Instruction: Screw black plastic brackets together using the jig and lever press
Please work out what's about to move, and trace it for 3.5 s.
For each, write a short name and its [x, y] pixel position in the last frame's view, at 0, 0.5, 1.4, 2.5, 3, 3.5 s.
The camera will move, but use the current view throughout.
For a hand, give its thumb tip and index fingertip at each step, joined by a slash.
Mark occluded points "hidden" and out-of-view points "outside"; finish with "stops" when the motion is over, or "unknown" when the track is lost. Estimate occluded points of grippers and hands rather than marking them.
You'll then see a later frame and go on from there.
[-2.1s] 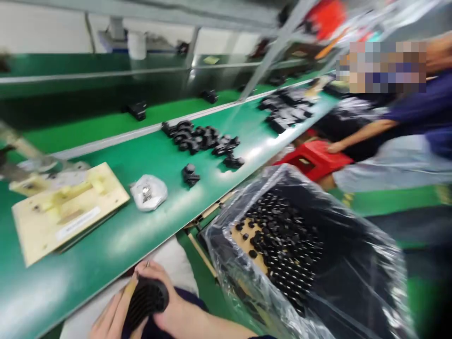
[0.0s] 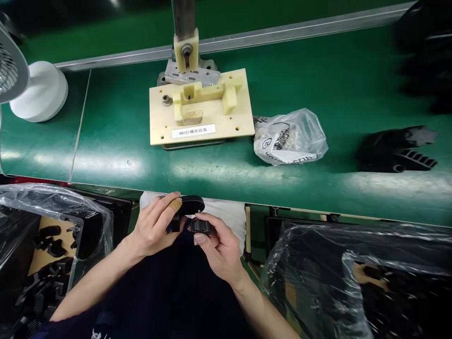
black plastic bracket arm: [185, 206] [190, 209] [186, 209] [146, 106] [158, 101] [197, 102]
small black plastic clamp pad: [201, 226] [203, 228] [199, 209] [141, 112] [156, 107] [183, 109]
left hand: [180, 212]/[185, 199] [183, 218]/[188, 206] [186, 226]/[186, 208] [163, 216]/[160, 202] [165, 216]/[164, 200] [173, 156]/[158, 126]
right hand: [194, 231]/[191, 212] [198, 234]/[198, 212] [212, 209]/[200, 201] [188, 109]/[187, 100] [198, 98]/[196, 85] [213, 81]/[208, 88]

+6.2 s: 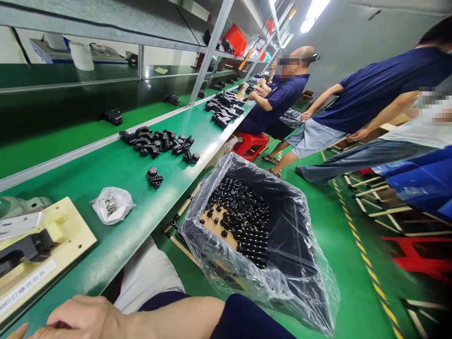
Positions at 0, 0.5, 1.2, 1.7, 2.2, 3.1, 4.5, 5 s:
small metal screw: hidden hidden hidden [71, 294] [77, 283] [74, 289] outside outside

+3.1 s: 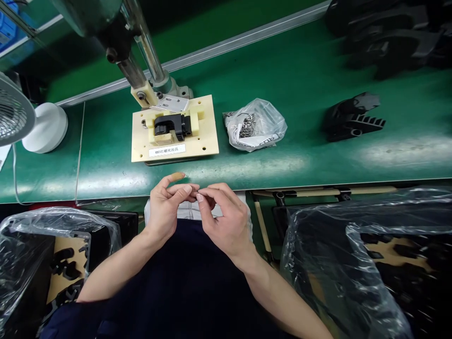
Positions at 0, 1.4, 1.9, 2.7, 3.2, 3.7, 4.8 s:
small metal screw: [196, 191] [153, 108] [153, 108] [154, 106] [154, 105] [155, 106] hidden
left hand: [194, 183]/[183, 174] [154, 103]/[139, 83] [156, 103]/[134, 79] [156, 102]/[133, 75] [153, 103]/[130, 69] [153, 105]/[130, 73] [153, 103]/[133, 73]
right hand: [201, 192]/[199, 195] [154, 107]/[154, 112] [153, 106]/[156, 112] [155, 103]/[158, 110] [155, 101]/[159, 112] [154, 101]/[160, 112] [158, 108]/[162, 116]

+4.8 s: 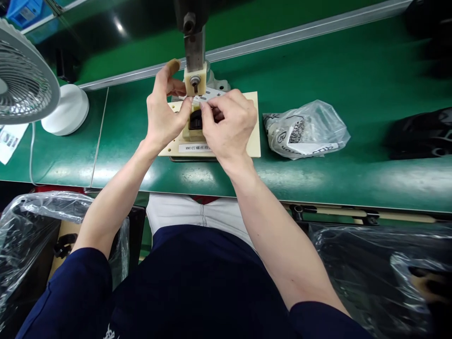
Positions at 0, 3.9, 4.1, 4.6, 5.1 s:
black plastic bracket arm: [196, 120] [196, 120] [206, 119] [192, 162] [199, 187]
small black plastic clamp pad: hidden [193, 122] [194, 123] [170, 165] [178, 190]
left hand: [197, 94]/[180, 56] [153, 157]/[154, 152] [152, 158]/[154, 154] [164, 188]/[154, 168] [174, 203]/[155, 171]
right hand: [200, 101]/[201, 110] [241, 99]/[249, 69] [215, 130]/[215, 106] [203, 177]/[194, 149] [217, 199]/[205, 200]

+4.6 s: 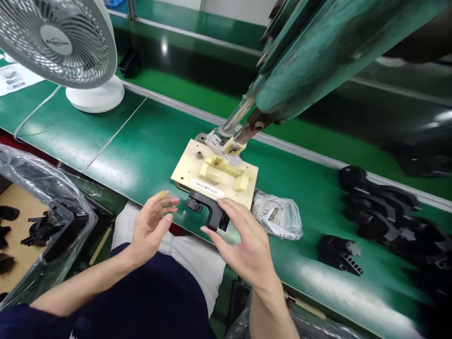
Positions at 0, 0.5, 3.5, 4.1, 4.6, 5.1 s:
black plastic bracket arm: [210, 209] [207, 232] hidden hidden [224, 227] [218, 228]
small black plastic clamp pad: [194, 203] [192, 227] hidden hidden hidden hidden
black rectangular plastic housing: [129, 62] [129, 62] [148, 66] [152, 99] [138, 155] [143, 153]
left hand: [168, 213]/[167, 192] [174, 232]/[174, 199] [149, 75]/[137, 65] [148, 111]/[135, 97] [133, 168]/[116, 149] [145, 162]/[126, 126]
right hand: [206, 221]/[213, 198] [211, 245]/[209, 246] unknown

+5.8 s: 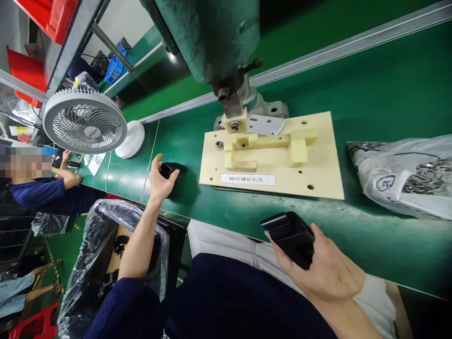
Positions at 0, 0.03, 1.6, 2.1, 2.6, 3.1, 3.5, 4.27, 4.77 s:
black plastic bracket arm: [291, 237] [291, 238] hidden hidden hidden [212, 287] [200, 292] [199, 281] [204, 278]
black rectangular plastic housing: [169, 170] [171, 170] hidden hidden [177, 271] [179, 290] [183, 298] [183, 297] [188, 284]

